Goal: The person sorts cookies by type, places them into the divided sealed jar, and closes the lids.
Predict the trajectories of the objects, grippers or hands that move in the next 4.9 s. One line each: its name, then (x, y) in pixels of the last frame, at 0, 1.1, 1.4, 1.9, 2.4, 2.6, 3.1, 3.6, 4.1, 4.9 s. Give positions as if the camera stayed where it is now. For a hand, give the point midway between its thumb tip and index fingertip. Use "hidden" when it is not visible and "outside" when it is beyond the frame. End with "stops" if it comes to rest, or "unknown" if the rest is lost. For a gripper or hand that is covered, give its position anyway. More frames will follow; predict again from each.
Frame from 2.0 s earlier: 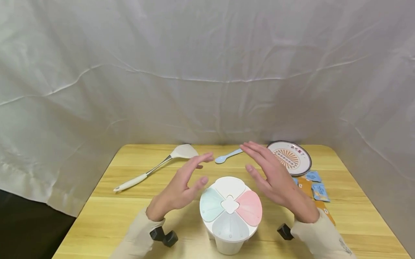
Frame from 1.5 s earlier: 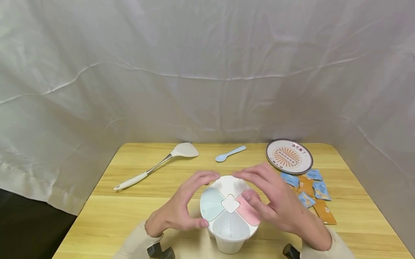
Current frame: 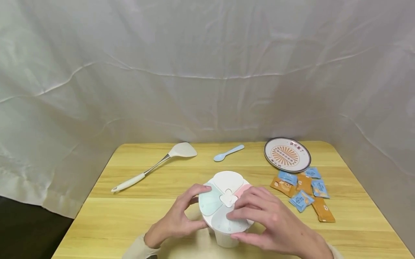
white divided jar with pastel flip lids: (226, 206) (226, 198) (227, 196) stops
left hand: (212, 206) (212, 192) stops
right hand: (230, 228) (232, 181) (233, 173) (254, 166) (274, 170) (277, 172) (279, 180) (280, 183) (279, 183) (276, 183)

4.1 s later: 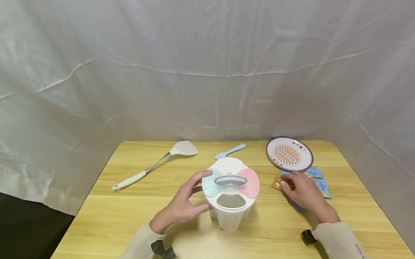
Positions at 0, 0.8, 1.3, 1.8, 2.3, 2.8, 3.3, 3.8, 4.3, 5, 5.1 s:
orange cookie packet: (282, 185) (280, 185) (274, 177) hidden hidden (237, 195) (230, 199) hidden hidden hidden hidden
right hand: (281, 183) (278, 183) (276, 176) (277, 173) (270, 181) (246, 192) (239, 198) (251, 194) (271, 177) (293, 168) (296, 168)

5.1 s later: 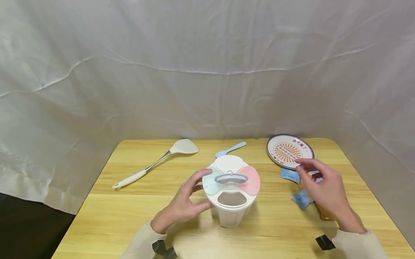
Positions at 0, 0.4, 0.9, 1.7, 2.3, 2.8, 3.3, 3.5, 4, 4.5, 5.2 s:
orange cookie packet: (307, 181) (307, 181) (307, 181) (307, 179) (304, 178) (306, 176) (300, 171) (295, 170) (286, 171) (274, 179) (245, 192)
right hand: (297, 166) (307, 168) (309, 174) (307, 177) (306, 175) (306, 174) (302, 166) (299, 166) (293, 168) (283, 178) (254, 193)

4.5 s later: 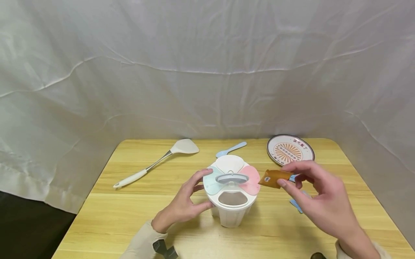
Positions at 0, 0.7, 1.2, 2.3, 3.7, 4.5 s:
orange cookie packet: (275, 179) (246, 192) (241, 193) (231, 203) stops
right hand: (283, 178) (255, 193) (248, 194) (263, 189) (302, 175) (316, 189)

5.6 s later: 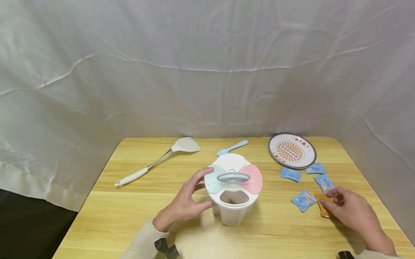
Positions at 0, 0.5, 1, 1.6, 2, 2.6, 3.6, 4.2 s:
orange cookie packet: (326, 205) (324, 205) (326, 206) (320, 194) (312, 186) (293, 183) (264, 183) (235, 192)
right hand: (325, 197) (324, 196) (324, 195) (319, 185) (311, 177) (296, 176) (273, 181) (246, 190)

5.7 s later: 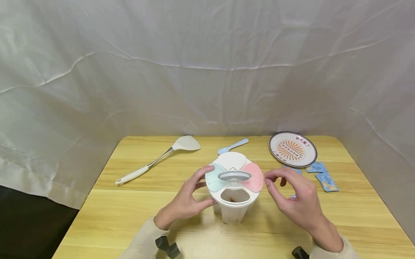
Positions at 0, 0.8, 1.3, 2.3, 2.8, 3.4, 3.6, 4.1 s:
right hand: (267, 179) (249, 178) (251, 195) (246, 199) (256, 188) (258, 182) (257, 185) (248, 192)

